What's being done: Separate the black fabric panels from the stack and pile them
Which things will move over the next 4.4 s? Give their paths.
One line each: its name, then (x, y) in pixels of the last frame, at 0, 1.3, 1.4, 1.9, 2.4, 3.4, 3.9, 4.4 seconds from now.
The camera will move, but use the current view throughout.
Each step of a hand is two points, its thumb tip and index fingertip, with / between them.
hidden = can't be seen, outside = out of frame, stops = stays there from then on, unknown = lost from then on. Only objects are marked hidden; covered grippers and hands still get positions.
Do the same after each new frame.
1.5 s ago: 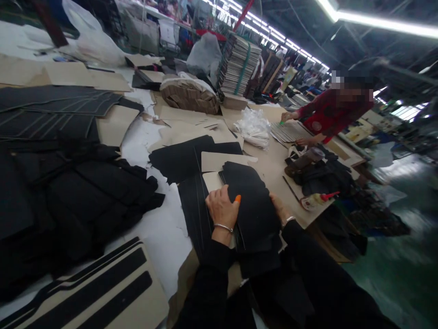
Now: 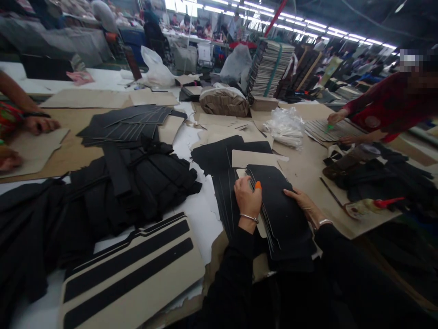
stack of black fabric panels: (270, 215) (268, 213) (268, 216) (270, 218) (267, 224) (248, 226) stops
black fabric panel: hidden hidden hidden hidden hidden (258, 197) (263, 185) (266, 178)
left hand: (254, 187)/(251, 178) (237, 207)/(229, 202) (240, 206)/(233, 203) (257, 217)/(244, 209) (285, 252)/(263, 240) (326, 263)/(332, 237) (318, 262)/(326, 240) (316, 262)/(325, 239)
right hand: (284, 192)/(281, 189) (282, 189)/(276, 182) (282, 190)/(275, 182) (282, 192)/(271, 184) (279, 200)/(268, 195) (266, 187)/(268, 184) (277, 173)/(277, 174) (282, 168)/(281, 165)

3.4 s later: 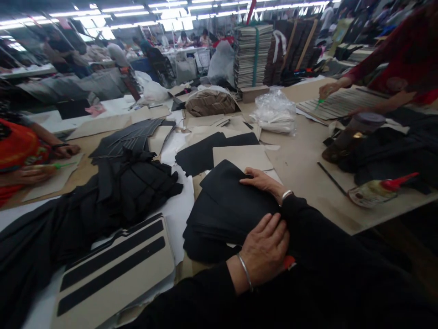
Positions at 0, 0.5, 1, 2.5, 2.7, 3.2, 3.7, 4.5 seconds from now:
black fabric panel: (240, 194) (246, 180) (245, 173) (223, 175) hidden hidden hidden hidden
black fabric panel: hidden hidden hidden (241, 162) (236, 162) (231, 166) hidden hidden
black fabric panel: hidden hidden hidden (231, 209) (231, 209) (226, 210) (224, 169) (203, 180)
left hand: (296, 262)/(303, 232) (290, 261)/(299, 235) (290, 261)/(298, 235) (289, 262)/(289, 238) stops
right hand: (239, 183)/(245, 179) (254, 165)/(257, 167) (255, 159)/(257, 156) (254, 155)/(256, 158) (245, 164)/(246, 164) (234, 196)/(237, 187) (243, 154)/(247, 152) (234, 201)/(237, 189)

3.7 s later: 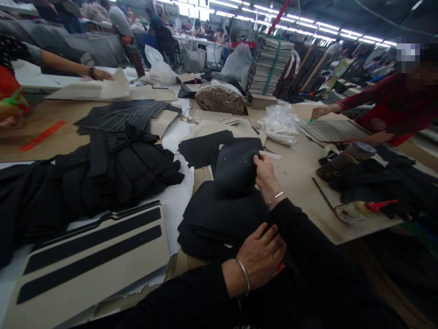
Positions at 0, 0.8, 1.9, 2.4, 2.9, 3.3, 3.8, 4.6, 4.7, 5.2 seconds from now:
black fabric panel: (229, 210) (230, 209) (238, 158) (238, 158) (238, 158) hidden hidden hidden hidden hidden
black fabric panel: hidden hidden (229, 207) (225, 213) (222, 212) (236, 167) (239, 160) (239, 160) hidden hidden
black fabric panel: hidden hidden hidden hidden hidden (223, 216) (223, 216) (220, 189) (234, 181) (233, 160)
right hand: (253, 156)/(256, 155) (238, 200)/(241, 188) (235, 197)/(236, 188) (228, 196)/(224, 187) (225, 191)/(230, 193) (253, 160)/(252, 161) (227, 189)/(228, 185) (233, 169)/(236, 168) (245, 161)/(248, 160) (242, 168)/(247, 157)

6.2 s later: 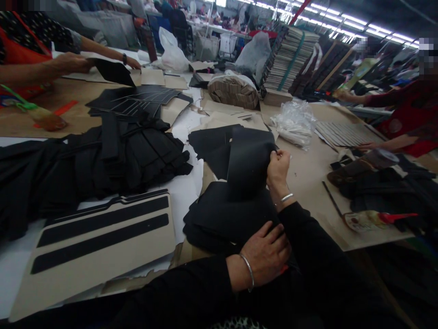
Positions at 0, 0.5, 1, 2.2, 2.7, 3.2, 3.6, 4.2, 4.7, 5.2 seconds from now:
black fabric panel: (250, 162) (240, 158) hidden hidden hidden hidden hidden hidden hidden hidden
black fabric panel: (229, 212) (229, 212) (235, 182) (245, 153) hidden hidden hidden hidden hidden hidden
black fabric panel: hidden hidden hidden (245, 203) (247, 165) (253, 157) (253, 157) hidden hidden hidden
black fabric panel: hidden hidden hidden hidden (250, 220) (250, 220) (243, 214) (254, 166) (256, 157) (256, 157)
black fabric panel: hidden hidden hidden hidden hidden hidden hidden (251, 225) (251, 225) (250, 211)
left hand: (288, 264)/(291, 246) (290, 266)/(293, 245) (289, 265)/(291, 245) (270, 269)/(271, 243) (244, 257)/(247, 233) (243, 257)/(246, 235) (247, 261)/(251, 238) (248, 261)/(252, 239) (248, 260)/(251, 238) (245, 256)/(239, 229)
right hand: (272, 153)/(275, 154) (239, 186)/(241, 184) (252, 167)/(251, 170) (251, 185)/(247, 184) (269, 154)/(261, 154) (242, 192)/(248, 185) (248, 188)/(251, 186) (271, 156)/(271, 156) (245, 196)/(245, 188) (258, 186)/(257, 185)

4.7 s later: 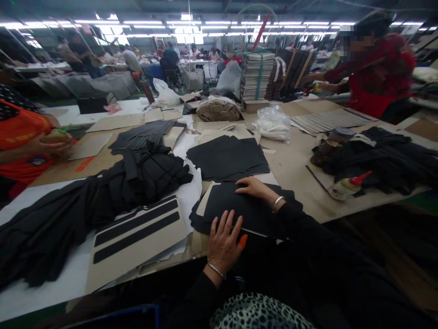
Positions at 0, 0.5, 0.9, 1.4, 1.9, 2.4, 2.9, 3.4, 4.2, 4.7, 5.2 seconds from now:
black fabric panel: (241, 207) (238, 196) (244, 192) (227, 164) (226, 163) hidden hidden hidden hidden hidden hidden
black fabric panel: hidden hidden hidden (243, 206) (241, 203) (240, 161) (234, 158) (234, 158) hidden hidden hidden
black panel with beige backing: hidden (234, 209) (234, 209) (234, 209) (234, 209) (234, 209) (234, 209) (234, 208) (241, 168) (261, 147) (248, 152)
left hand: (245, 236)/(243, 218) (243, 234)/(233, 212) (242, 233)/(234, 212) (241, 233)/(235, 212) (244, 234)/(235, 213) (242, 234)/(236, 214) (245, 236)/(237, 215) (245, 237)/(235, 214) stops
right hand: (237, 189)/(237, 183) (244, 179)/(244, 178) (247, 173)/(241, 170) (235, 165)/(237, 160) (243, 190)/(244, 185) (252, 160)/(252, 155) (239, 195)/(238, 190) (240, 192)/(239, 189) (254, 162)/(254, 160) (275, 139)/(273, 133) unknown

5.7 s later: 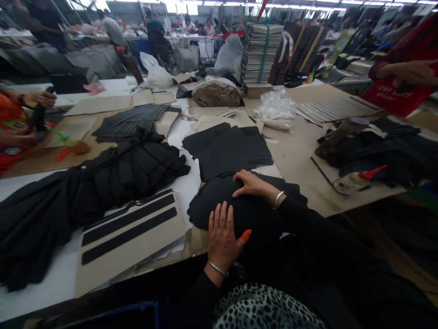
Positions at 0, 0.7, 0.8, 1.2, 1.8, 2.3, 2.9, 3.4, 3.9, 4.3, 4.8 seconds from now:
black fabric panel: (241, 202) (233, 185) (237, 172) (246, 146) (238, 147) (238, 147) hidden hidden hidden hidden hidden
black fabric panel: hidden hidden hidden (241, 203) (241, 203) (233, 190) (240, 152) (238, 148) hidden hidden hidden
black fabric panel: hidden hidden hidden hidden hidden hidden (243, 202) (243, 202) (231, 185) (237, 150) (237, 149)
black fabric panel: hidden hidden hidden hidden hidden hidden hidden hidden hidden (237, 203) (223, 204)
right hand: (234, 197)/(233, 182) (246, 174)/(242, 171) (251, 168)/(248, 165) (255, 143)/(257, 143) (231, 195)/(232, 184) (242, 184)/(241, 180) (257, 149)/(261, 148) (229, 198)/(231, 188) (243, 170)/(246, 169) (246, 153)/(249, 154) (228, 197)/(224, 191)

